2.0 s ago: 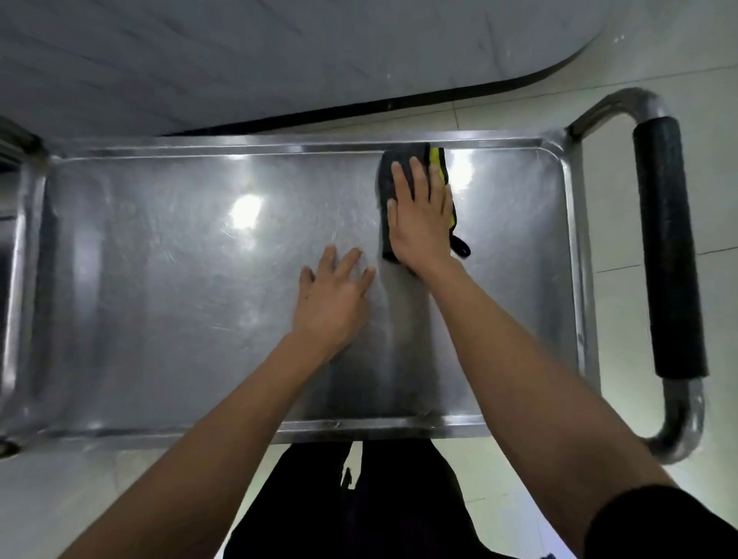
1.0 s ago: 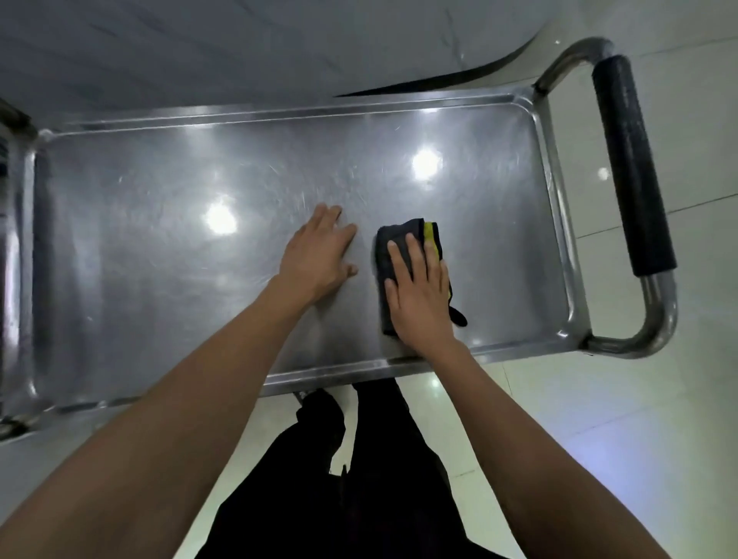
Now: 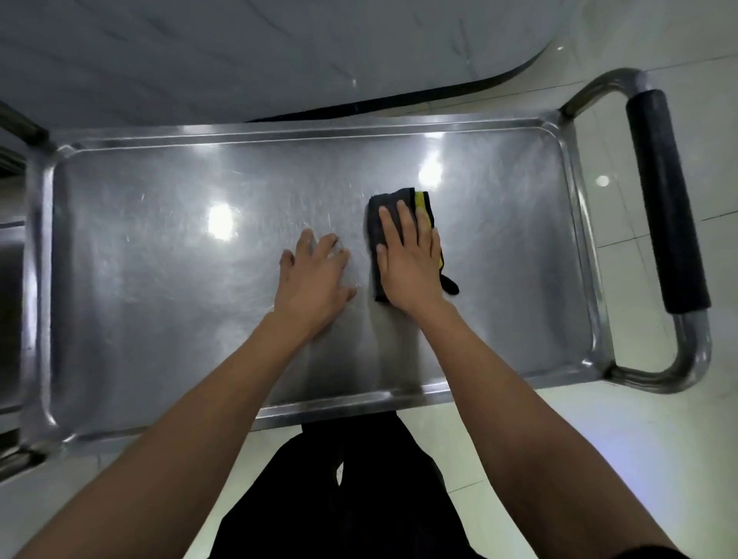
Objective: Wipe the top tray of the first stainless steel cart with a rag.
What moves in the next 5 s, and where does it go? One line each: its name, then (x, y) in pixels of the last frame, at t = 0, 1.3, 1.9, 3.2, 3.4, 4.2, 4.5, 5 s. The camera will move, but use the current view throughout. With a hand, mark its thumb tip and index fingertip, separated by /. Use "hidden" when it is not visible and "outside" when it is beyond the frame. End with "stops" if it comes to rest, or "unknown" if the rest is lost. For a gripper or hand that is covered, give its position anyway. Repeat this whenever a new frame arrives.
dark gray rag with yellow stripe: (404, 244) (394, 339) (378, 344) (334, 234) (338, 298) (329, 334) (310, 240) (282, 159)
left hand: (353, 288)/(344, 254) (326, 297)/(326, 259) (321, 295)/(309, 259) (281, 295)/(280, 255) (282, 294)/(280, 254) (266, 290)/(262, 256) (265, 290)/(258, 258) (242, 303)/(232, 268)
right hand: (385, 244)/(391, 210) (375, 340)/(383, 302) (362, 345)/(367, 307) (314, 235)/(318, 199) (317, 300)/(325, 262) (309, 335)/(317, 296) (288, 241)/(294, 204) (257, 161)/(259, 124)

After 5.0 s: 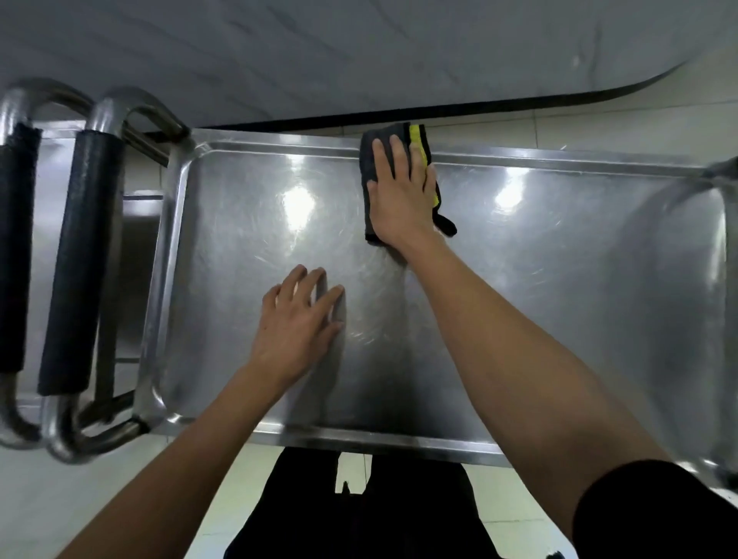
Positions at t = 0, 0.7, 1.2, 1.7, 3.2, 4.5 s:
dark gray rag with yellow stripe: (399, 183) (375, 390) (368, 398) (355, 249) (307, 405) (291, 233)
left hand: (337, 325)/(332, 287) (317, 334)/(322, 290) (308, 329)/(308, 290) (283, 309)/(288, 296) (249, 329)/(262, 300) (231, 307)/(243, 276)
right hand: (375, 183)/(384, 144) (352, 389)/(369, 351) (348, 392)/(364, 355) (334, 243)/(343, 206) (285, 402)/(303, 363) (268, 234)/(271, 194)

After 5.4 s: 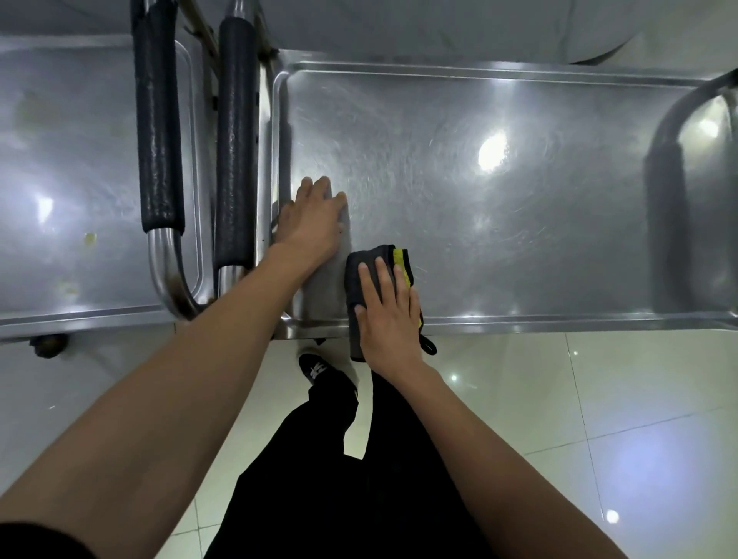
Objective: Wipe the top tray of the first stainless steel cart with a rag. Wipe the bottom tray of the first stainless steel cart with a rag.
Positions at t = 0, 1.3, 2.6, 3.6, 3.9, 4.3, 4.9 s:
dark gray rag with yellow stripe: (382, 302) (349, 81) (321, 298) (330, 91) (380, 124) (444, 225) (486, 340)
left hand: (333, 221)/(336, 204) (348, 210)/(331, 190) (346, 344)/(347, 336) (366, 207)/(361, 206) (370, 212)/(364, 214) (385, 259)/(378, 253) (418, 362)/(411, 340)
right hand: (363, 305)/(370, 265) (331, 79)/(323, 48) (321, 306)/(287, 300) (316, 88)/(299, 67) (361, 135)/(354, 98) (422, 232)/(423, 190) (477, 348)/(469, 309)

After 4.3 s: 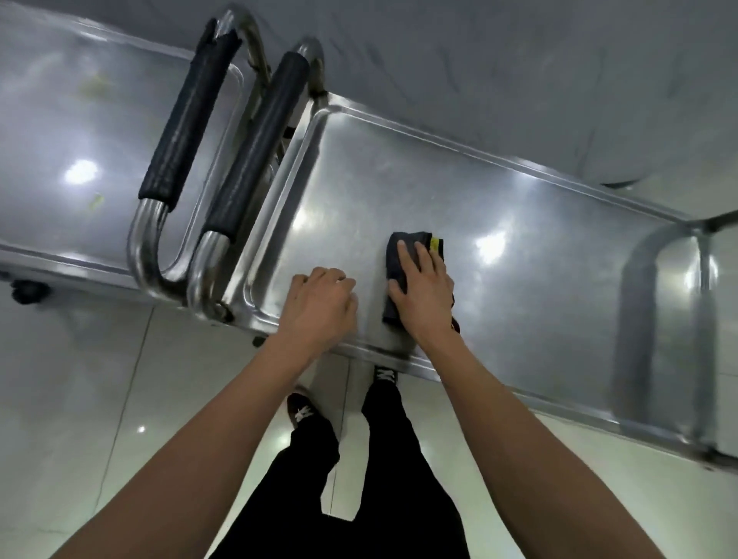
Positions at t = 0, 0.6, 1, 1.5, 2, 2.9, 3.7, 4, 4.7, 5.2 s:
dark gray rag with yellow stripe: (416, 280) (424, 400) (392, 454) (358, 445) (353, 379) (321, 329) (286, 320) (306, 319) (412, 347) (409, 346)
left hand: (350, 292)/(348, 286) (348, 397)/(350, 375) (327, 468)/(335, 437) (282, 440)/(289, 421) (296, 380)/(304, 361) (285, 348)/(287, 337) (274, 355)/(274, 348) (278, 355)/(278, 343) (349, 360)/(351, 351) (338, 352)/(330, 345)
right hand: (395, 280)/(406, 243) (414, 405)/(416, 364) (383, 457)/(391, 415) (353, 442)/(364, 408) (347, 380)/(355, 353) (311, 328)/(316, 309) (285, 322)/(274, 309) (303, 320)/(296, 305) (410, 346)/(412, 329) (405, 344)/(409, 326)

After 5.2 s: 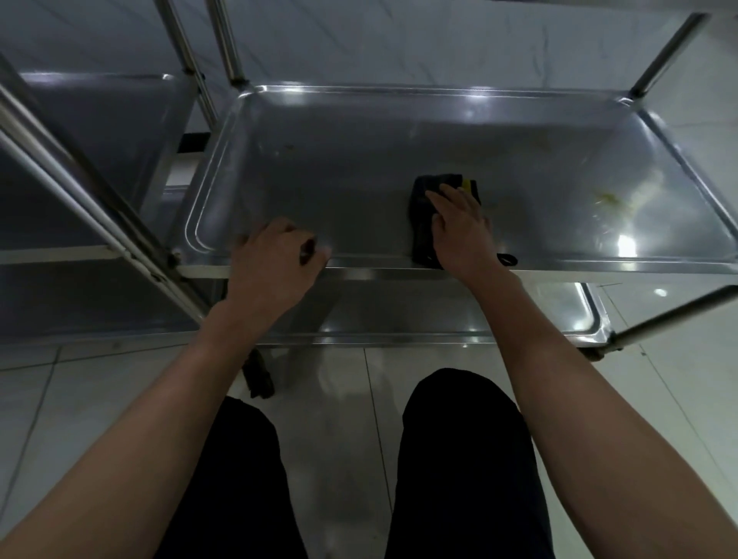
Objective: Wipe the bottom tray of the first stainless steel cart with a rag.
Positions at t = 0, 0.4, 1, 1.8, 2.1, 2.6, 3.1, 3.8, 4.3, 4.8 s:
dark gray rag with yellow stripe: (445, 221) (355, 210) (242, 180) (381, 171) (464, 183) (396, 168) (252, 162) (361, 162) (449, 192) (459, 224)
left hand: (325, 249)/(309, 251) (247, 243)/(253, 248) (258, 257)/(251, 247) (340, 223)/(330, 224) (361, 209)/(349, 214) (315, 210)/(308, 217) (272, 223)/(280, 210) (281, 217)/(282, 213) (307, 212)/(294, 227) (411, 220)/(411, 198)
right hand: (438, 213)/(433, 189) (339, 203)/(339, 174) (226, 179)/(215, 154) (373, 165)/(370, 148) (459, 176)/(456, 153) (387, 161)/(383, 139) (241, 158)/(229, 141) (353, 154)/(346, 138) (442, 181)/(435, 164) (456, 218)/(448, 195)

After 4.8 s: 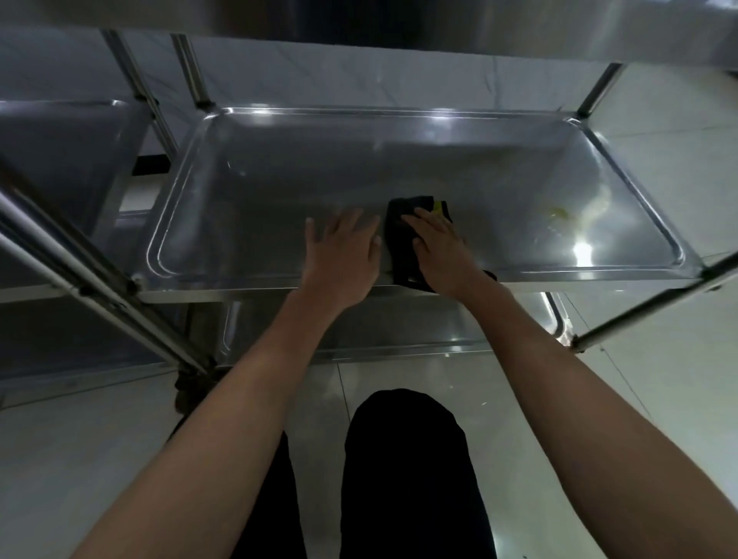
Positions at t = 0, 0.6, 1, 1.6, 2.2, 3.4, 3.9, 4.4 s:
dark gray rag with yellow stripe: (420, 242) (418, 241) (418, 244) (447, 239) (506, 236) (612, 227) (445, 211) (456, 209)
left hand: (372, 242)/(372, 220) (372, 261)/(370, 245) (370, 264)/(373, 232) (410, 247)/(401, 250) (462, 252)/(450, 259) (510, 232)/(506, 227) (420, 239)/(426, 235) (437, 240)/(432, 240)
right hand: (417, 237)/(408, 215) (421, 238)/(413, 214) (414, 234)/(412, 216) (441, 232)/(430, 211) (504, 228)/(490, 205) (615, 227)/(601, 224) (434, 210)/(424, 181) (453, 209)/(441, 185)

